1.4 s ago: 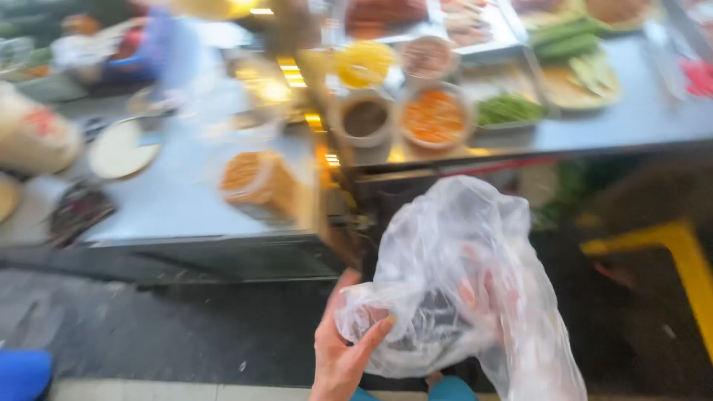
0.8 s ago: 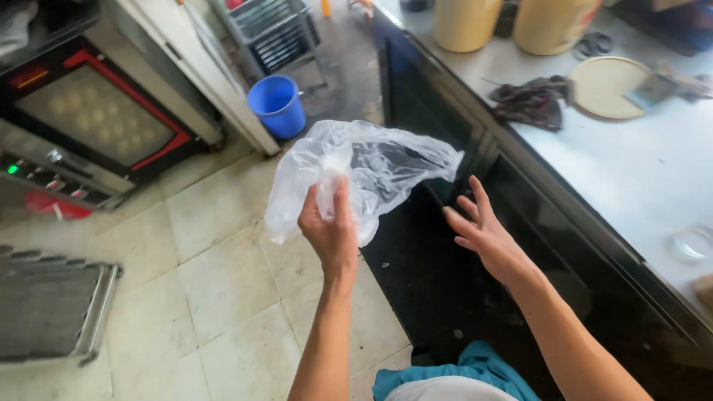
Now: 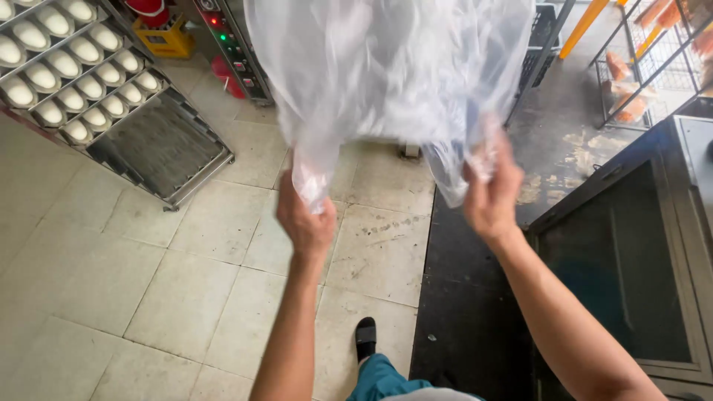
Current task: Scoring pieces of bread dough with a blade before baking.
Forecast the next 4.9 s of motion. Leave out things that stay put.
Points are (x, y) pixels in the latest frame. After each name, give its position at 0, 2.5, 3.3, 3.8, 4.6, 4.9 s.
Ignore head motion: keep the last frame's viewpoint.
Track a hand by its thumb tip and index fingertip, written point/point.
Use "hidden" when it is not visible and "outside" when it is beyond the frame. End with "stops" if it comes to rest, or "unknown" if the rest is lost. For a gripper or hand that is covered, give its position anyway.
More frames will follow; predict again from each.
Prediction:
clear plastic bag: (384, 78) outside outside hidden hidden hidden
left hand: (323, 187)/(304, 174) (704, 359)/outside outside (341, 144)/(342, 137) outside outside
right hand: (462, 160)/(471, 121) outside outside (480, 113)/(478, 102) outside outside

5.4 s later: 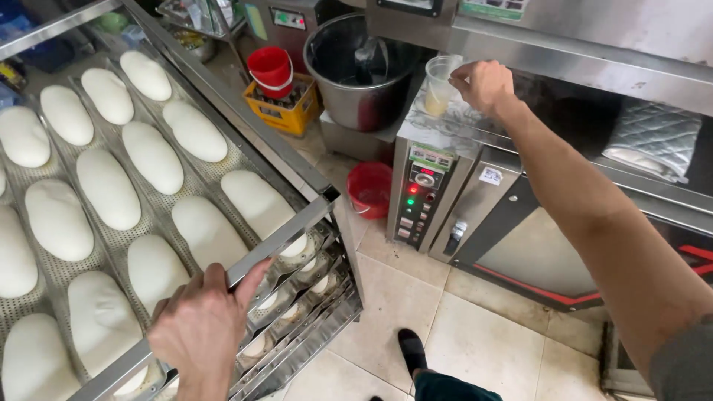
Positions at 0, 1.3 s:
left hand: (268, 259)/(218, 304) (281, 187)/(261, 178)
right hand: (456, 81)/(459, 81) (458, 57)/(456, 54)

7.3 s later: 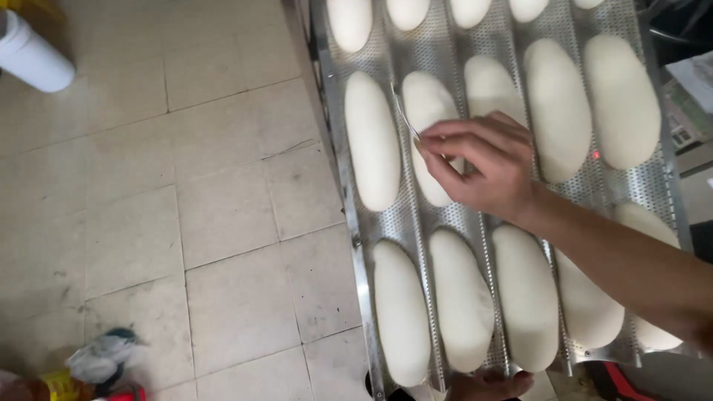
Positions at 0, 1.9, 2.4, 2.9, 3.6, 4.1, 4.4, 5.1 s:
thin metal scoring blade: (404, 115) (569, 104) (615, 162) (627, 235) (371, 205) (445, 190) (474, 337) (567, 270)
perforated metal tray of dough loaves: (498, 139) (463, 145) (460, 141) (457, 136) (486, 100) (485, 96) (483, 102) (477, 114)
left hand: (523, 385)/(515, 382) (468, 400)/(464, 377) unknown
right hand: (425, 139)/(434, 149) (579, 136)/(584, 139) (641, 200)/(643, 214) (650, 269)/(651, 276) (396, 225)/(389, 236) (464, 214)/(463, 219) (506, 374)/(504, 386) (605, 321)/(618, 336)

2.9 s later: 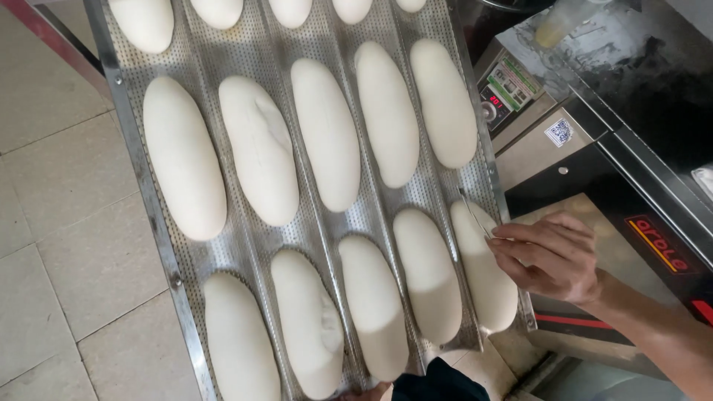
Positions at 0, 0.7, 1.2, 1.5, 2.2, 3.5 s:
thin metal scoring blade: (475, 214) (204, 256) (285, 218) (362, 355) (431, 262) (554, 255)
perforated metal tray of dough loaves: (326, 137) (327, 103) (320, 101) (321, 107) (319, 120) (300, 29)
left hand: (386, 382)/(385, 372) (394, 298)/(388, 279) (378, 303)/(392, 295) (385, 306)/(391, 297) (363, 327)/(369, 310) (343, 253)/(353, 245)
right hand: (497, 242)/(498, 249) (241, 270)/(233, 285) (315, 237)/(309, 246) (397, 382)/(395, 397) (469, 302)/(480, 315) (586, 307)/(602, 315)

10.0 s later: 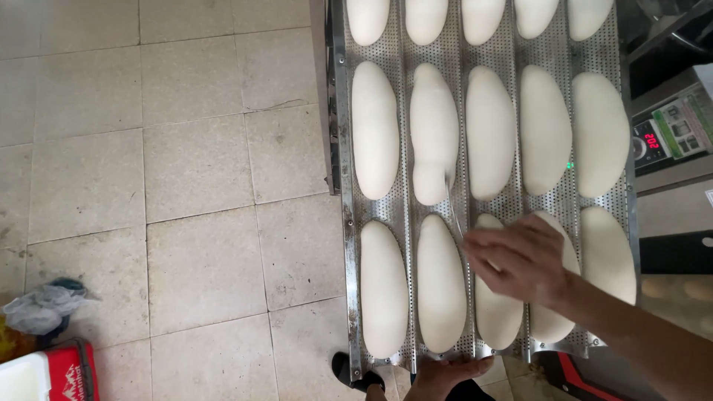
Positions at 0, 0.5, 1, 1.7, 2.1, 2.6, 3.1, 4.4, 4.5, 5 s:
thin metal scoring blade: (453, 205) (495, 179) (548, 142) (594, 233) (442, 190) (400, 302) (450, 236) (598, 270) (628, 209) (670, 303)
perforated metal tray of dough loaves: (490, 134) (479, 142) (463, 149) (449, 144) (491, 86) (491, 98) (486, 103) (484, 100) (481, 95) (487, 72)
left hand: (482, 365)/(468, 345) (462, 371)/(451, 355) (436, 376)/(432, 352) (428, 371)/(425, 346) (488, 291)/(484, 285) (478, 284)/(486, 283) (467, 296)/(467, 290) (454, 300)/(446, 273) (452, 300)/(442, 274) (453, 277)/(450, 267)
right hand: (471, 230)/(475, 241) (508, 217)/(513, 227) (554, 183)/(559, 197) (604, 260)/(606, 271) (465, 216)/(464, 221) (436, 324)/(434, 328) (471, 281)/(470, 287) (617, 309)/(624, 325) (639, 250)/(646, 257) (683, 347)/(696, 355)

